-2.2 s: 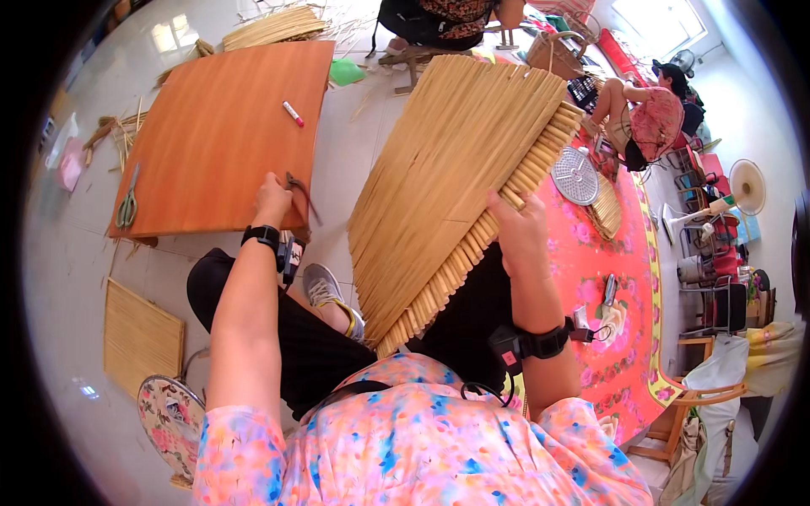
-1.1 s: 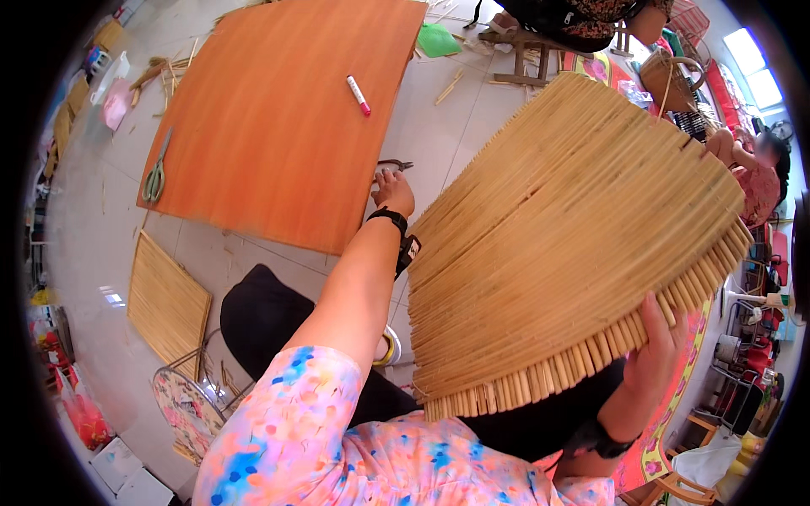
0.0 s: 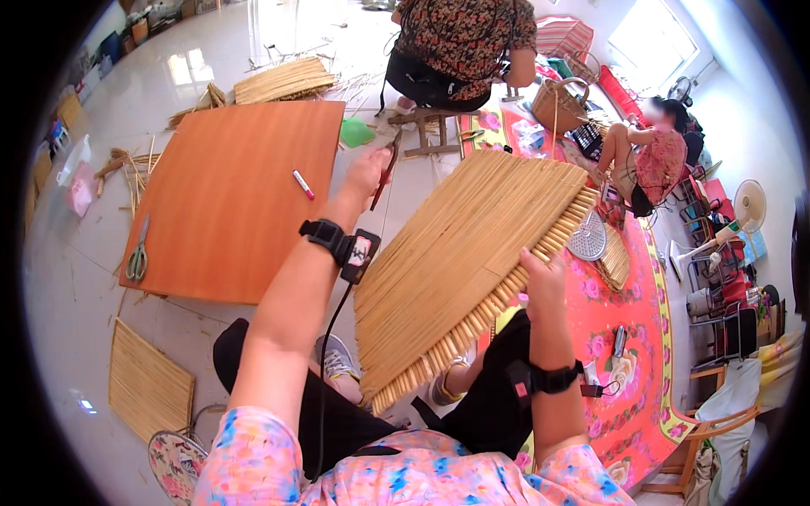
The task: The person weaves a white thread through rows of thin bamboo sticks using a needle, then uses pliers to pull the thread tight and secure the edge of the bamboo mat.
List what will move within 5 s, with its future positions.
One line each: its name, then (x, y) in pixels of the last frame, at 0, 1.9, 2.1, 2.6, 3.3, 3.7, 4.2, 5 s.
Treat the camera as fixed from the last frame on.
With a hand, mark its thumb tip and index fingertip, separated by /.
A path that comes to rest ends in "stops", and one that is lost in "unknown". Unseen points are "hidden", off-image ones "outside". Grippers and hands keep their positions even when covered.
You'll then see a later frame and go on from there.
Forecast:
bamboo stick mat: (466, 266) (472, 257) (474, 254) (471, 270) (467, 275) (472, 249) (468, 256) (432, 224)
dark metal pliers: (386, 168) (461, 341) (457, 341) (292, 279) (272, 259) (269, 278) stops
needle with white thread: hidden (496, 286) (491, 287) (436, 291) (453, 314) (467, 303) (458, 292) (279, 326)
left hand: (390, 152)/(387, 154) (471, 352)/(459, 351) (461, 356)/(451, 354) (299, 286)/(295, 289) (278, 267)/(267, 254) (464, 309)/(462, 289) (448, 290)/(451, 291) (188, 297)/(188, 304)
right hand: (523, 248)/(524, 237) (494, 282)/(504, 271) (493, 281)/(506, 273) (505, 279)/(514, 271) (499, 286)/(504, 275) (495, 297)/(499, 282) (475, 314)/(488, 284) (408, 324)/(424, 292)

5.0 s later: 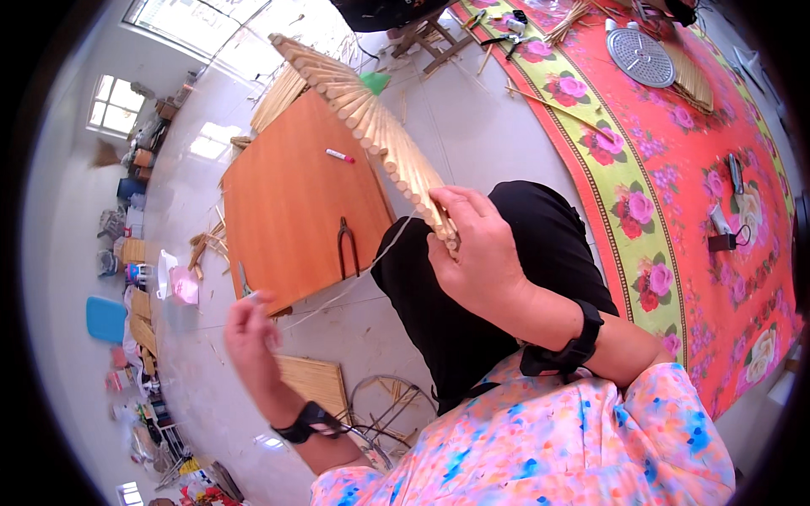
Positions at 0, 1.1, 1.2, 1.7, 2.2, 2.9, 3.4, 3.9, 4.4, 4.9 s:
bamboo stick mat: (373, 133) (369, 141) (367, 142) (401, 199) (361, 172) (361, 172) (361, 172) (361, 172) (412, 168) (430, 171)
needle with white thread: (348, 288) (403, 269) (403, 269) (407, 257) (422, 235) (409, 294) (405, 302) (407, 263) (328, 324) (360, 309)
left hand: (257, 306)/(259, 311) (353, 234)/(368, 258) (352, 236)/(364, 262) (345, 248)/(342, 231) (416, 265)/(408, 257) (351, 319)/(341, 319) (327, 295)/(319, 279) (425, 327)/(424, 321) (182, 371)/(185, 364) (272, 316)/(270, 308)
right hand: (438, 235)/(435, 195) (427, 259)/(414, 195) (428, 261)/(412, 196) (441, 263)/(433, 198) (494, 219)/(483, 197) (414, 305)/(383, 289) (459, 321)/(423, 295) (465, 318)/(424, 266) (460, 234)/(465, 181) (472, 175)/(475, 159)

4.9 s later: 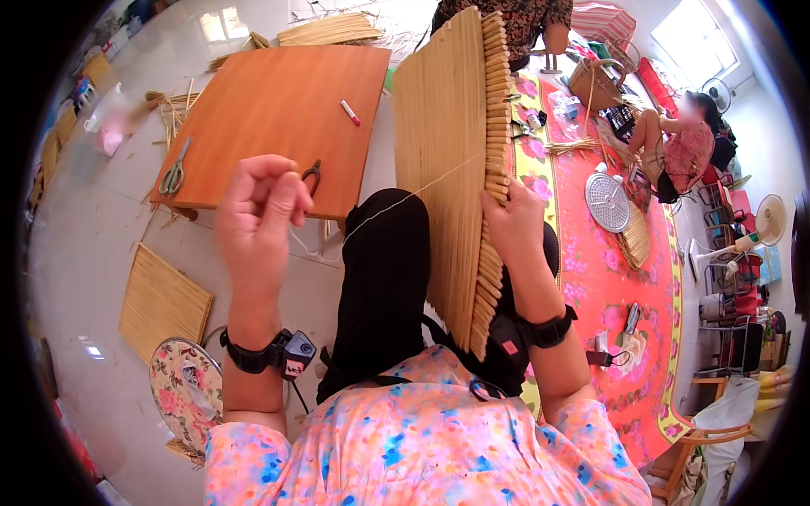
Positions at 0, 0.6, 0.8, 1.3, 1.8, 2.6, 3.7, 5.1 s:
bamboo stick mat: (456, 171) (465, 182) (461, 172) (458, 168) (456, 167) (456, 167) (455, 154) (447, 161)
needle with white thread: (361, 228) (402, 224) (392, 223) (459, 188) (457, 188) (460, 187) (448, 187) (433, 185)
left hand: (291, 174)/(293, 167) (468, 228)/(464, 227) (465, 221)/(461, 220) (443, 197)/(440, 195) (442, 200)/(441, 195) (439, 195)/(444, 190) (432, 188)/(432, 185) (427, 185)/(425, 184)
right hand: (481, 193)/(487, 186) (499, 230)/(496, 223) (497, 218)/(496, 215) (493, 209)/(500, 209) (486, 204)/(494, 200) (488, 207)/(501, 215) (477, 201)/(475, 188) (452, 215)/(449, 185)

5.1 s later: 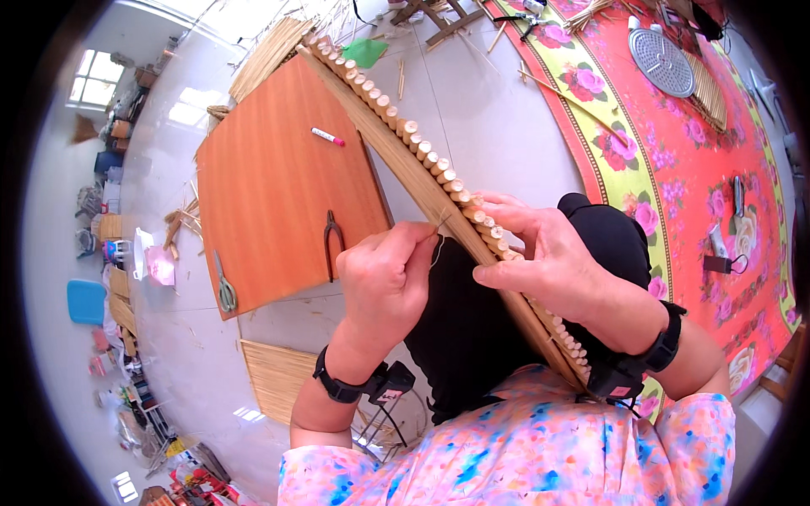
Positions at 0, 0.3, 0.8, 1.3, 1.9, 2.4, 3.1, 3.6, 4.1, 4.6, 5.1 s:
bamboo stick mat: (437, 196) (439, 202) (464, 205) (568, 202) (590, 274) (578, 308) (552, 223) (573, 62) outside (520, 126) (520, 146)
needle with white thread: (440, 230) (461, 200) (436, 232) (436, 232) hidden hidden hidden hidden hidden hidden hidden
left hand: (432, 235)/(428, 236) (438, 226)/(435, 225) (467, 296)/(454, 256) (627, 303)/(585, 191) (530, 324)/(568, 227) (542, 346)/(602, 262) (277, 273)/(235, 167) (242, 274)/(231, 257) (281, 253)/(274, 239) (336, 254)/(322, 244) (356, 244)/(336, 239)
right hand: (480, 274)/(464, 207) (475, 276)/(456, 215) (494, 234)/(472, 195) (581, 153)/(561, 139) (645, 92)/(628, 31) (676, 236)/(654, 181) (683, 172)/(673, 146) (669, 28)/(662, 16) unknown

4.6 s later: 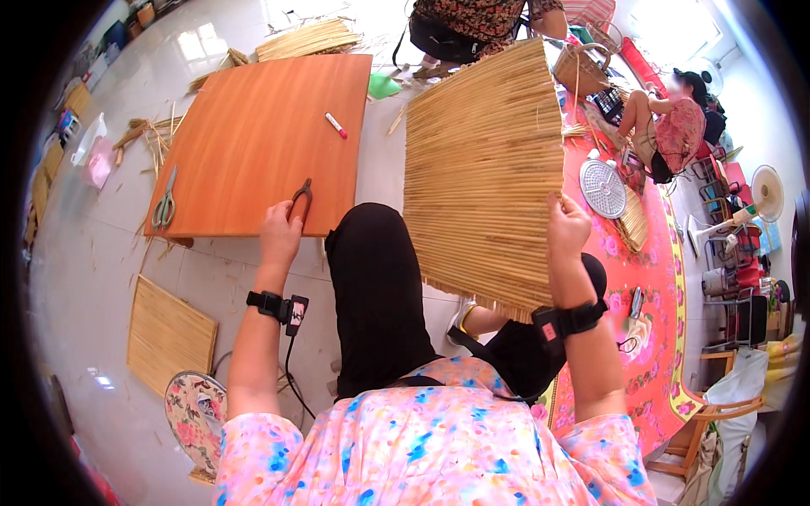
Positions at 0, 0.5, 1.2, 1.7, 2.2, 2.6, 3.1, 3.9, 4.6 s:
bamboo stick mat: (487, 177) (487, 184) (488, 225) (476, 227) (477, 223) (476, 221) (490, 237) (489, 221) (481, 210)
dark metal pliers: (301, 200) (300, 200) (317, 170) (474, 281) (489, 277) (486, 277) (338, 228) (307, 166) (311, 197)
needle with white thread: hidden hidden hidden hidden hidden (506, 250) (457, 257) (479, 263) (501, 256)
left hand: (297, 216)/(289, 202) (309, 222)/(295, 208) (306, 168)/(322, 174) (473, 309)/(469, 305) (484, 306)/(477, 302) (479, 309)/(475, 305) (344, 242)/(350, 241) (319, 177)/(312, 169) (494, 254)/(490, 251)
right hand: (553, 191)/(550, 196) (547, 236)/(545, 229) (528, 254)/(529, 253) (519, 244)/(523, 262) (519, 244)/(525, 265) (512, 246)/(518, 259) (528, 250)/(532, 262) (521, 252)/(523, 269) (512, 254)/(514, 263)

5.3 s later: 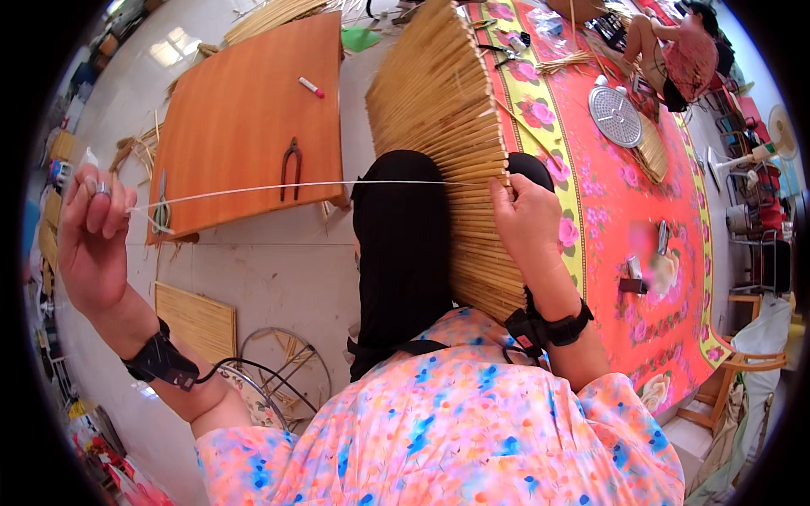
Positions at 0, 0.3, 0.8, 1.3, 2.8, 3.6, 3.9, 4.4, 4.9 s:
bamboo stick mat: (456, 145) (440, 146) (268, 238) (268, 238) (413, 153) (417, 143) (417, 143) (398, 134) (412, 108)
needle with white thread: (285, 187) (249, 191) (255, 315) (365, 286) (356, 245) (355, 244) (466, 198) (462, 199) (419, 222)
left hand: (82, 188)/(90, 190) (59, 216)/(69, 203) (123, 184)/(147, 191) (226, 164)/(219, 136) (442, 194)/(450, 191) (445, 208)/(446, 203) (443, 208)/(445, 201) (440, 207)/(438, 203) (400, 229)/(400, 230)
right hand: (491, 180)/(503, 194) (489, 175)/(498, 179) (353, 342)/(295, 294) (435, 265)/(397, 232) (490, 167)/(508, 182) (496, 178)/(505, 187) (494, 178)/(504, 187) (480, 182)/(489, 187) (449, 196)/(455, 192)

